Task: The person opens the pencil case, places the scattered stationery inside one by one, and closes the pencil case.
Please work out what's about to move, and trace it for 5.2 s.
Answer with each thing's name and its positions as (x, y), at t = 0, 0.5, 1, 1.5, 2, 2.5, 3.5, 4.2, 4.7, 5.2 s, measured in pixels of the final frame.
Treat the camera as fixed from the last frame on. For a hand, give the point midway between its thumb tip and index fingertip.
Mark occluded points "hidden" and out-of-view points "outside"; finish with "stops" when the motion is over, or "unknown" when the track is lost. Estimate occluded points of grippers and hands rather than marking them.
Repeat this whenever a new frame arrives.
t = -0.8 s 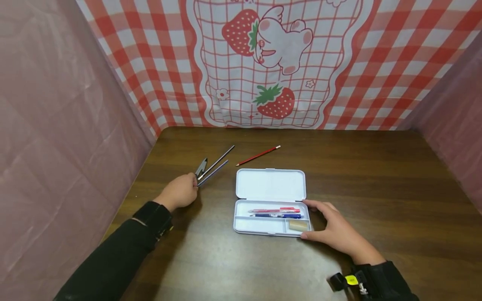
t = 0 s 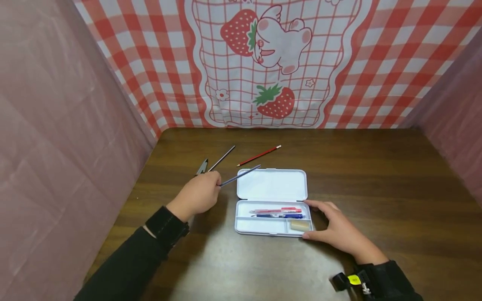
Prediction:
dark blue pencil: (231, 180) (255, 192) (270, 211) (270, 212) (271, 212) (274, 209) (273, 214) stops
left hand: (225, 187) (243, 198) (261, 211) (264, 214) (266, 212) (267, 211) (229, 167) (202, 163) (206, 169) (205, 170)

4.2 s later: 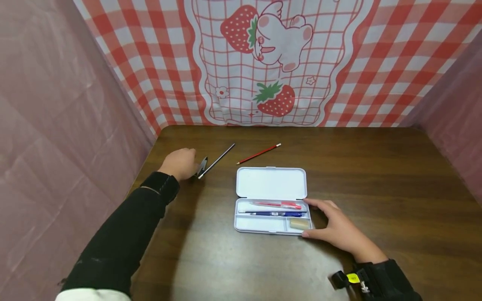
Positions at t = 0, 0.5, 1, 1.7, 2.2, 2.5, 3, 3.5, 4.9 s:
gray drawing compass: (202, 167) (202, 167) (205, 164) (202, 163) (204, 161) (220, 165) (254, 193) (268, 218) (272, 225)
left hand: (202, 161) (205, 167) (204, 168) (203, 172) (205, 169) (220, 170) (252, 195) (267, 219) (270, 227)

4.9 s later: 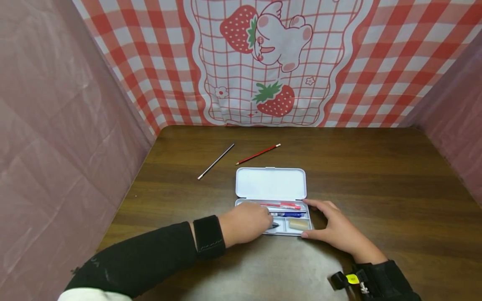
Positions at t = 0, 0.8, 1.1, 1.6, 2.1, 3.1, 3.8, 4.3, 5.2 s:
dark blue pencil: (216, 161) (216, 161) (216, 161) (216, 161) (217, 161) (217, 155) (247, 161) (268, 184) (271, 209)
gray drawing compass: (271, 225) (257, 225) stops
left hand: (270, 227) (233, 169) (213, 162) (211, 158) (215, 168) (212, 163) (235, 170) (255, 188) (260, 207)

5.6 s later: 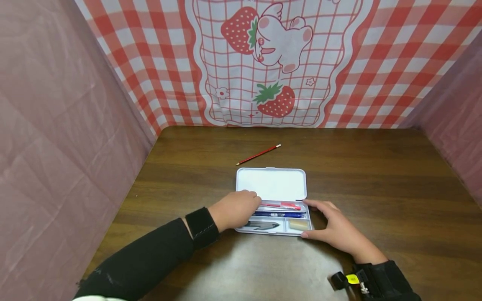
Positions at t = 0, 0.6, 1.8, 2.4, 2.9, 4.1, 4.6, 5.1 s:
red pencil: (258, 155) (258, 155) (258, 155) (258, 155) (259, 156) (257, 154) (264, 165) (264, 195)
left hand: (259, 210) (264, 210) (254, 155) (251, 157) (248, 162) (241, 161) (243, 172) (243, 198)

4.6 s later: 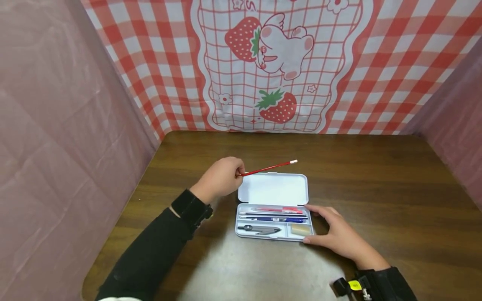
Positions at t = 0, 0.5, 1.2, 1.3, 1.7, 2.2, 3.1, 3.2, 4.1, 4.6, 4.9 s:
red pencil: (266, 169) (265, 199) (272, 211) stops
left hand: (245, 176) (245, 201) (255, 209) (256, 210) (257, 213) (251, 195) (252, 169) (254, 169) (260, 171) (265, 184) (268, 194)

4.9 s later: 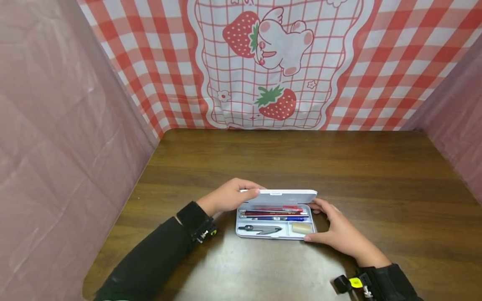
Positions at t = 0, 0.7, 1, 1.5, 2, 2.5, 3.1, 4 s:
left hand: (268, 192) (271, 213) (271, 219) (270, 220) (269, 219) (268, 219) (258, 212) (246, 212)

